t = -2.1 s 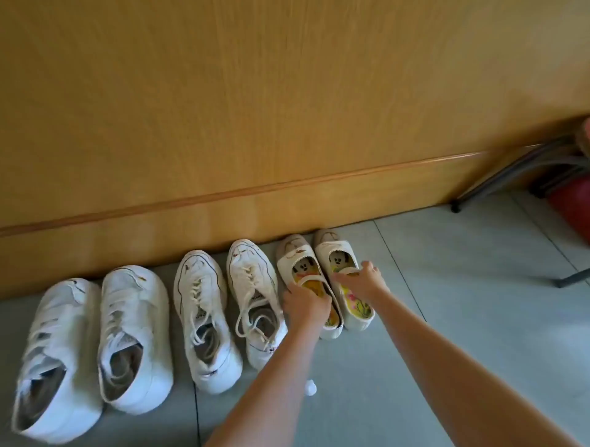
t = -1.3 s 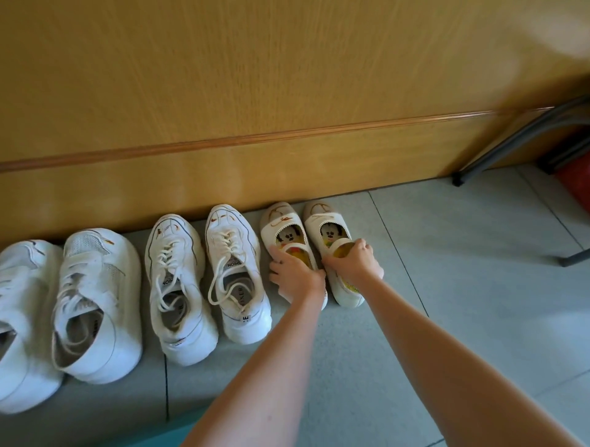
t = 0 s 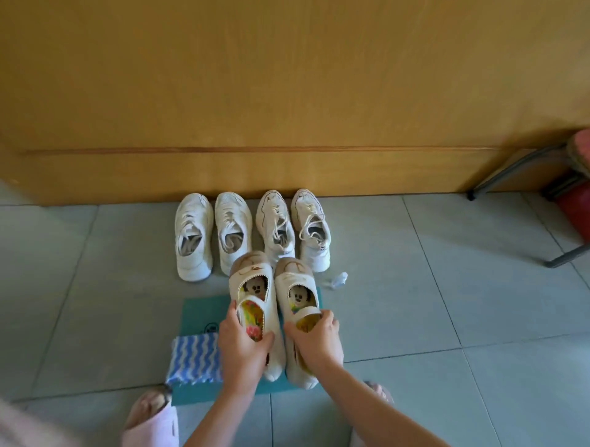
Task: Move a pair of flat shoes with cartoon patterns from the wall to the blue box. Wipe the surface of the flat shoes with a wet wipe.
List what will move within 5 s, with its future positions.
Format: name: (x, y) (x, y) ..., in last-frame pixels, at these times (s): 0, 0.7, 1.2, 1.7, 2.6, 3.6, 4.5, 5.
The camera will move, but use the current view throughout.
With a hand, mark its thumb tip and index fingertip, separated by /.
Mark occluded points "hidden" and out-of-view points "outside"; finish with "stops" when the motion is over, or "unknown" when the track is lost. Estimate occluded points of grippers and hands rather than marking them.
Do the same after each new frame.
white flat shoe with cartoon insole: (255, 309) (248, 338) stops
white flat shoe with cartoon insole: (301, 316) (295, 335) stops
small clear spray bottle: (337, 280) (337, 280) (337, 280) (336, 281) (271, 272) hidden hidden hidden
left hand: (277, 333)/(241, 302) (269, 365)/(227, 330) (247, 317)/(220, 305) (227, 309)/(220, 294) (267, 287)/(265, 283) (201, 313)/(208, 310) (204, 326)/(212, 321) (202, 328)/(209, 321)
right hand: (286, 321)/(316, 316) (280, 336)/(317, 326) (341, 296)/(355, 286) (338, 277)/(339, 272) (267, 265)/(256, 269) (288, 265)/(304, 288) (299, 260)/(310, 283) (259, 253)/(274, 265)

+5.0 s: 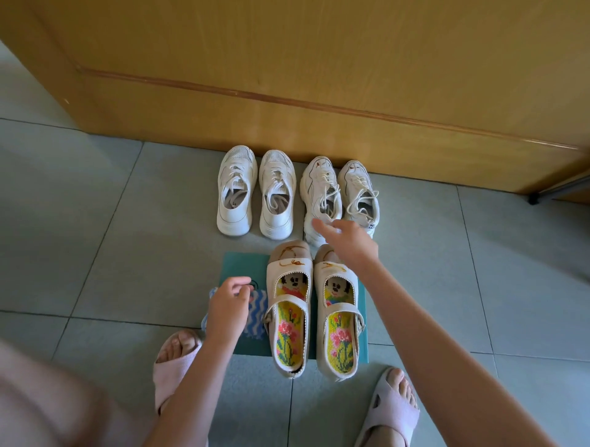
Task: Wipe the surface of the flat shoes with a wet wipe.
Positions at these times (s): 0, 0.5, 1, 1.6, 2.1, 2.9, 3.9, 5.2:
small clear spray bottle: hidden hidden (384, 247) (377, 304) (381, 303) (392, 302) stops
blue and white wavy wet wipe: (249, 313) (249, 313) (247, 313) (269, 270) (314, 241) (319, 258) (341, 256) (354, 241)
left hand: (244, 284)/(252, 279) (233, 289)/(239, 279) (243, 294)/(238, 292) (252, 260)/(250, 261) (278, 224)/(277, 227) (287, 253)/(288, 233) (297, 247)/(300, 238) (359, 301)/(323, 278)
right hand: (316, 219)/(325, 235) (300, 227)/(311, 231) (373, 244)/(373, 243) (378, 313)/(379, 294) (322, 216)/(306, 239) (302, 259)/(304, 253) (330, 245)/(326, 242) (341, 243)/(341, 239)

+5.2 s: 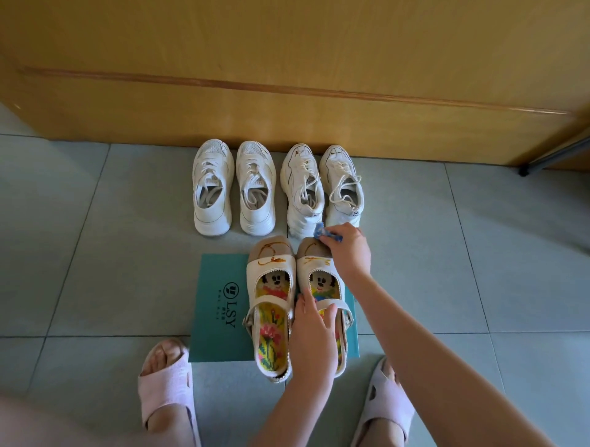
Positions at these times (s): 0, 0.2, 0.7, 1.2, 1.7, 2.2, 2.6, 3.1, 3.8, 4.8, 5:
blue and white wavy wet wipe: (327, 234) (324, 246) (344, 248) (301, 244) (317, 274) (336, 246) (352, 278) (332, 244) (359, 258) (299, 239) (306, 235)
left hand: (338, 299)/(305, 274) (334, 294)/(304, 277) (322, 299)/(298, 280) (320, 299)/(297, 278) (319, 301)/(296, 280) (318, 302)/(297, 279) (320, 302)/(299, 281) (320, 302)/(298, 280) (321, 301)/(299, 280) (318, 301)/(300, 282) (315, 300)/(297, 280)
right hand: (322, 234)/(323, 230) (319, 245)/(317, 238) (340, 241)/(338, 237) (305, 240)/(302, 239) (315, 270)/(311, 268) (338, 247)/(337, 243) (352, 266)/(349, 265) (341, 244)/(328, 229) (352, 263)/(354, 245) (302, 235)/(297, 231) (308, 230)/(306, 229)

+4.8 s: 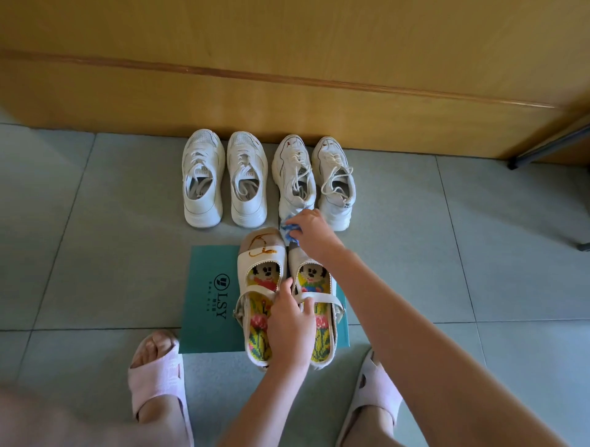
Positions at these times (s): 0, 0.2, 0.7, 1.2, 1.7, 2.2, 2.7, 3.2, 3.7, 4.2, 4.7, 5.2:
blue and white wavy wet wipe: (290, 230) (297, 226) (339, 244) (347, 297) (308, 255) (355, 265) (348, 302) (347, 330) (347, 361) (344, 353) (358, 341) (275, 293)
left hand: (308, 292)/(291, 273) (306, 291)/(288, 271) (307, 291)/(290, 272) (313, 294)/(295, 273) (308, 296)/(292, 273) (315, 294)/(298, 275) (306, 317)/(291, 279) (306, 330)/(294, 302) (302, 335)/(291, 304) (302, 334)/(291, 303) (308, 324)/(297, 298) (273, 284)/(270, 273)
right hand: (294, 227)/(288, 223) (299, 221)/(298, 221) (337, 243)/(338, 235) (341, 296)/(340, 290) (310, 255)/(304, 244) (351, 262)/(353, 254) (346, 300)/(346, 288) (344, 330)/(347, 314) (347, 355)/(345, 341) (342, 353)/(348, 327) (347, 352)/(354, 329) (302, 303)/(334, 280)

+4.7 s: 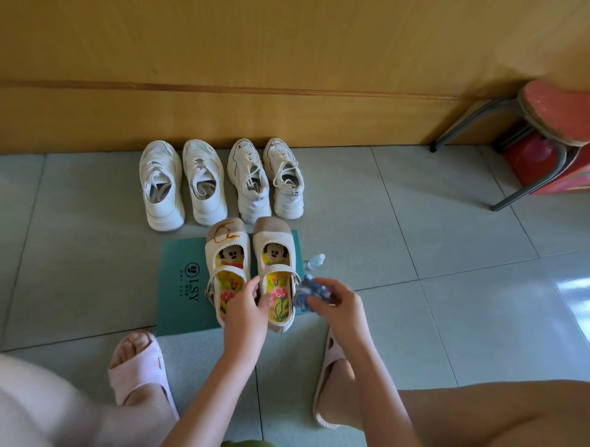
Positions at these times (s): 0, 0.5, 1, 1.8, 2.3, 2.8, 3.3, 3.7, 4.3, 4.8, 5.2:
white flat shoe with cartoon insole: (276, 273) (274, 272) (277, 269) (284, 270) stops
blue and white wavy wet wipe: (311, 292) (237, 264) (239, 247) (272, 229) (264, 244) (278, 210) (268, 223) (273, 258) (279, 302) (286, 335) (273, 352)
left hand: (269, 289)/(258, 271) (234, 255)/(231, 248) (242, 240)/(230, 229) (274, 236)/(276, 223) (268, 240)/(267, 230) (274, 214)/(281, 210) (268, 228)/(271, 220) (276, 259)/(277, 248) (284, 305)/(287, 288) (293, 335)/(296, 322) (276, 344)/(280, 334)
right hand: (303, 303)/(306, 284) (263, 273)/(289, 252) (268, 279)/(295, 251) (276, 281)/(295, 257) (281, 284)/(297, 259) (281, 282)/(298, 258) (281, 282)/(297, 260) (283, 284)/(298, 261) (286, 281)/(298, 261) (285, 280)/(299, 262) (282, 279)/(297, 260)

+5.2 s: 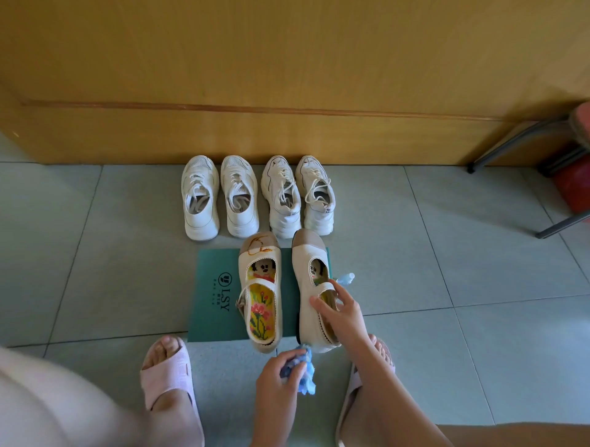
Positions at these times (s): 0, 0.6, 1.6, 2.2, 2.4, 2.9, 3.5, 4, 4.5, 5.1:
white flat shoe with cartoon insole: (315, 289) (305, 289) (287, 279) stops
blue and white wavy wet wipe: (301, 371) (265, 298) (275, 212) (259, 239) (258, 253) (271, 226) (233, 249) (258, 247) (258, 232) (245, 258)
left hand: (303, 363)/(308, 353) (260, 291)/(261, 281) (257, 271)/(245, 274) (252, 282)/(242, 276) stops
right hand: (312, 296)/(327, 277) (299, 293)/(322, 275) (274, 216)/(273, 216) (264, 238)/(259, 236) (265, 254)/(259, 251) (270, 225)/(271, 227) (236, 246)/(233, 252) (267, 256)/(260, 248) (262, 233)/(260, 233) (241, 258)/(243, 258)

